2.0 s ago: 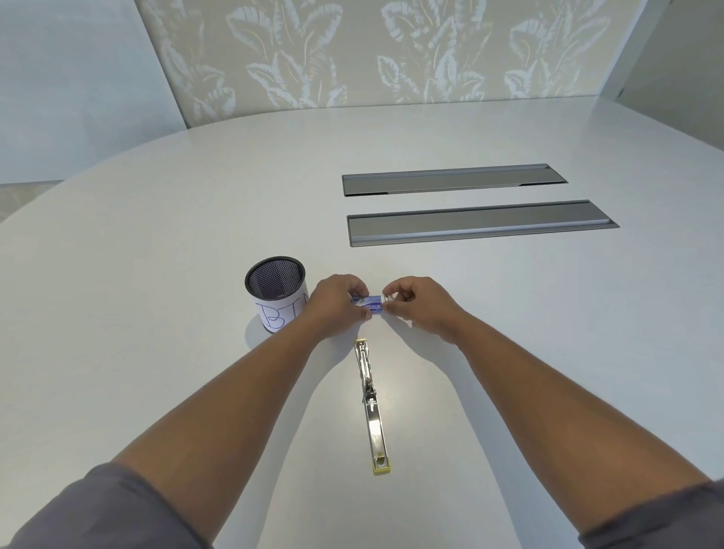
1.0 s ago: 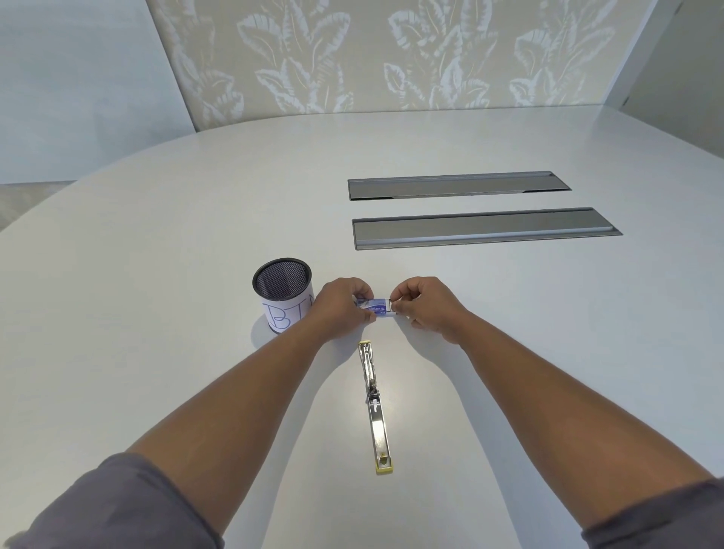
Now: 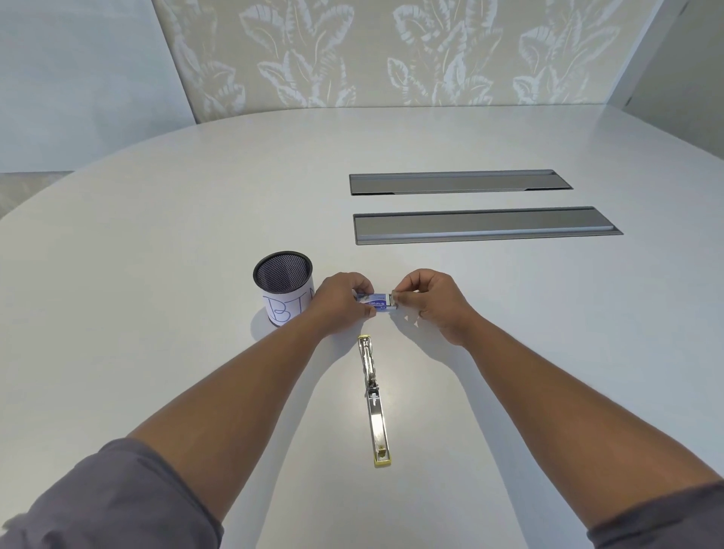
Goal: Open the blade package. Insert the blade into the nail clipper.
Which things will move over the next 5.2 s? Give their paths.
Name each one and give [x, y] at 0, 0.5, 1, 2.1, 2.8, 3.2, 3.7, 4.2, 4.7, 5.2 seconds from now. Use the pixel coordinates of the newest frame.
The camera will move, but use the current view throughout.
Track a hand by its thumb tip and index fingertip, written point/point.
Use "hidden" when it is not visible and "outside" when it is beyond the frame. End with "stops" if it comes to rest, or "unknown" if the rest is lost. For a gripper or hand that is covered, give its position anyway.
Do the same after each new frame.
small silver staple strip: [395, 297] [385, 320] [382, 326] [373, 327] stops
left hand: [372, 312]/[371, 298] [374, 312]/[371, 295] [374, 313]/[370, 295] [372, 312]/[372, 297] [376, 313]/[375, 299] [377, 312]/[375, 296] [379, 308]/[375, 290] [379, 308]/[374, 286] [360, 319]/[365, 309] [351, 328]/[365, 311]
right hand: [395, 300]/[399, 297] [392, 327]/[387, 319] [390, 328]/[387, 325] [399, 309]/[392, 303] [398, 307]/[392, 295] [395, 306]/[393, 300] [399, 310]/[390, 300] [393, 309]/[391, 293] [381, 332]/[382, 324] [377, 332]/[377, 335]

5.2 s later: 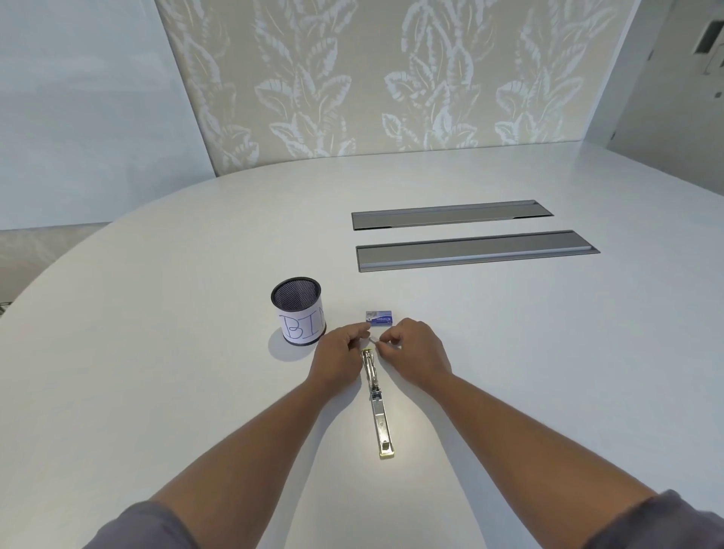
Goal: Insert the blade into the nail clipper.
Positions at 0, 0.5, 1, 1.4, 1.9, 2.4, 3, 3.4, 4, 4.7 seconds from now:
left hand: [356, 341]/[368, 326] [363, 333]/[369, 326] [371, 341]/[373, 337] [365, 354]/[368, 352] [368, 362]/[370, 360] [368, 361]/[370, 362] [365, 375]/[359, 353] [363, 369]/[362, 352] [356, 360]/[360, 357] [364, 361]/[363, 355]
right hand: [379, 344]/[379, 347] [382, 342]/[383, 342] [377, 349]/[380, 349] [383, 374]/[380, 375] [370, 388]/[379, 385] [371, 385]/[376, 381] [371, 384]/[378, 381] [369, 383]/[379, 380] [370, 378]/[365, 368] [361, 384]/[369, 344]

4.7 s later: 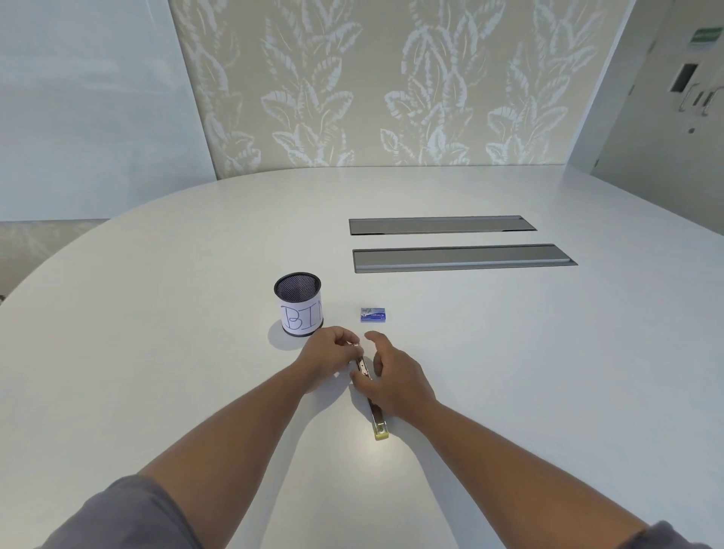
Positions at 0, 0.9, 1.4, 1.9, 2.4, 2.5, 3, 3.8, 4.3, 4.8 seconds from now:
yellow and chrome clipper-like stapler: [370, 386] [375, 373] [376, 358] [370, 354] [375, 345] [375, 345] [371, 348] [357, 355] [365, 360] [367, 363]
left hand: [359, 352]/[358, 347] [365, 356]/[357, 352] [366, 357]/[352, 355] [359, 361]/[358, 356] [362, 346]/[352, 321] [360, 344]/[352, 323] [356, 342]/[352, 331] [343, 332]/[354, 345] [353, 327]/[345, 353] [355, 339]/[347, 357]
right hand: [356, 371]/[364, 335] [383, 387]/[378, 334] [382, 362]/[379, 345] [387, 370]/[378, 367] [384, 346]/[370, 341] [382, 345]/[369, 340] [366, 351]/[372, 357] [356, 361]/[360, 339] [356, 368]/[369, 367] [358, 368]/[379, 375]

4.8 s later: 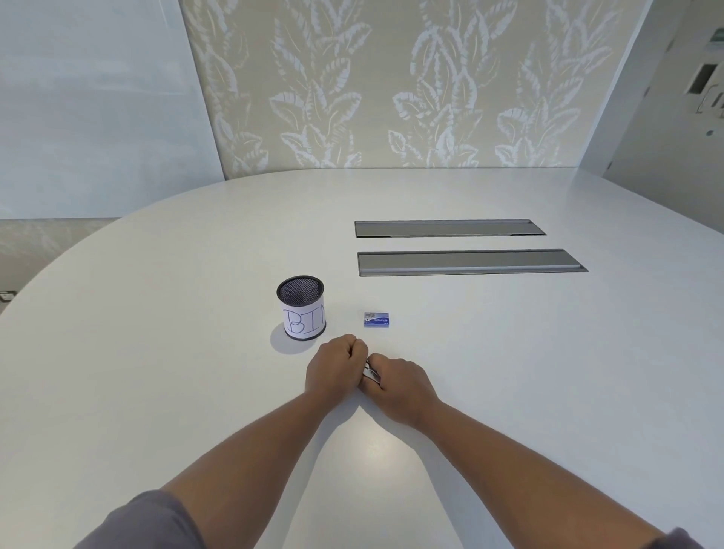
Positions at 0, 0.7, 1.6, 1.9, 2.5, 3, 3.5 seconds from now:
left hand: [357, 345]/[348, 362] [360, 338]/[350, 362] [356, 350]/[350, 367] [356, 351]/[351, 366] [355, 335]/[349, 361] [358, 375]/[363, 349] [354, 372]/[357, 350]
right hand: [360, 374]/[381, 382] [358, 372]/[379, 383] [359, 376]/[376, 382] [358, 376]/[375, 382] [358, 373]/[374, 366] [367, 370]/[370, 361] [367, 368]/[369, 359]

